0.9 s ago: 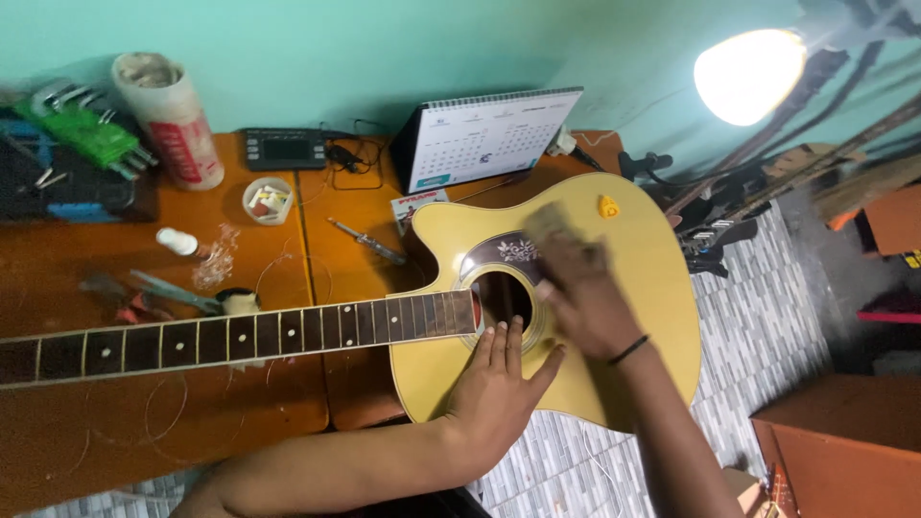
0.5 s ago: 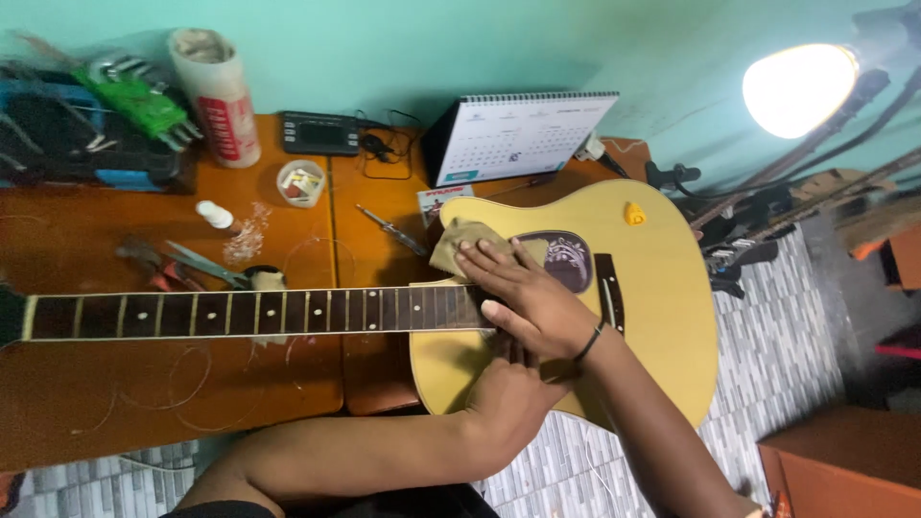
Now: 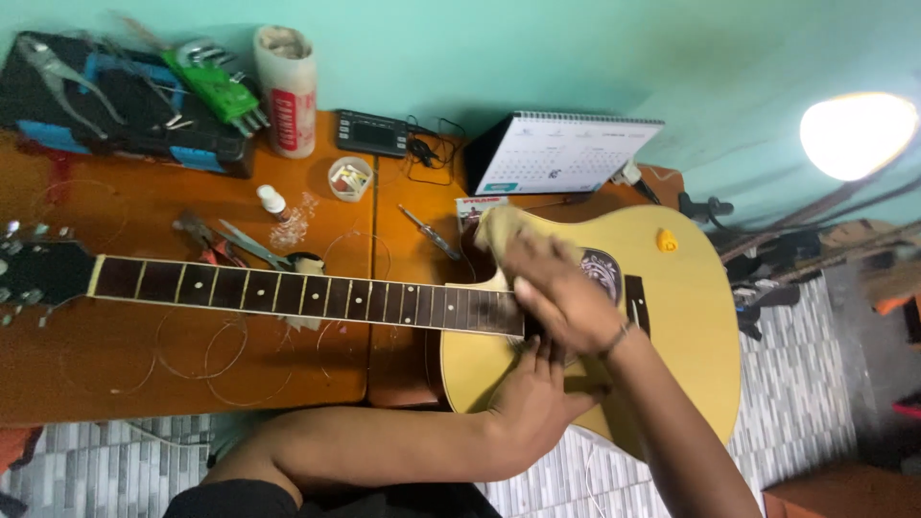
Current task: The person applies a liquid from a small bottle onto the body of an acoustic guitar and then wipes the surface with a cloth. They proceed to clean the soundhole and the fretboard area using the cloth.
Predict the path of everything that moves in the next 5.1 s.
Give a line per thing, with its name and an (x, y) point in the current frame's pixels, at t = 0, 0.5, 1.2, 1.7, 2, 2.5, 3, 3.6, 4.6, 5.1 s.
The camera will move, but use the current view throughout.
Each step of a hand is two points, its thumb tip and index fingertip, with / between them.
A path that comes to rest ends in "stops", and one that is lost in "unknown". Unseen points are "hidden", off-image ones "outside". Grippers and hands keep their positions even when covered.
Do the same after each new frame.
olive-tan wiping cloth: (504, 235) (498, 247) (667, 276) (684, 284) (676, 291) (718, 276) (716, 266) (637, 247) (707, 350) (746, 332)
right hand: (519, 287)/(495, 252) (529, 274)/(495, 260) (643, 304)/(668, 261) (664, 314)/(676, 270) (644, 329)/(658, 283) (705, 292)/(705, 260) (689, 293)/(711, 240) (602, 285)/(606, 229) (669, 382)/(686, 339) (708, 335)/(729, 309)

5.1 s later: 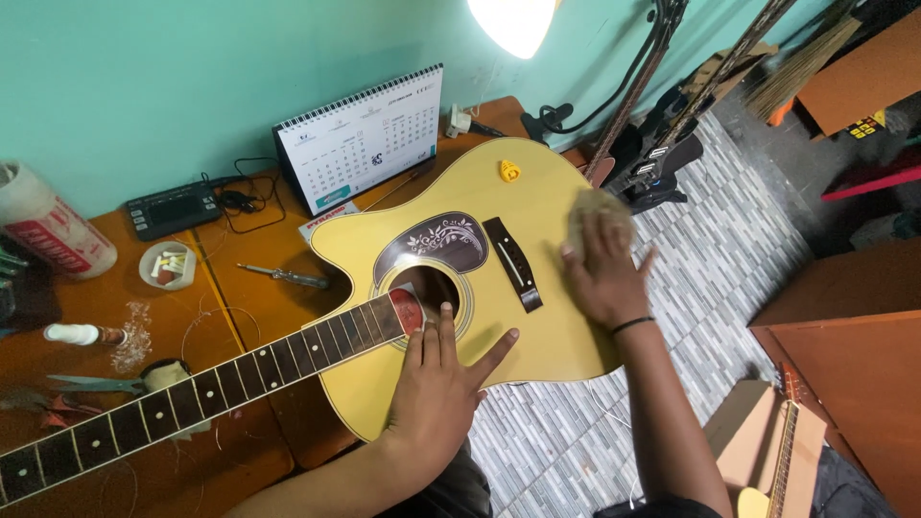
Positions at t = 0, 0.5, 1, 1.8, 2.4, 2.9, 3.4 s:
olive-tan wiping cloth: (599, 223) (543, 198) (594, 211) (597, 287) (590, 322) (457, 362) (482, 300)
left hand: (483, 392)/(513, 329) (484, 392)/(509, 327) (485, 391)/(510, 328) (492, 391)/(513, 319) (483, 402)/(505, 318) (420, 418)/(365, 297) (380, 348)/(363, 292)
right hand: (563, 244)/(583, 207) (499, 235)/(523, 190) (550, 239)/(574, 199) (556, 339)/(585, 278) (555, 371)/(577, 315) (440, 460)/(432, 377) (462, 366)/(465, 307)

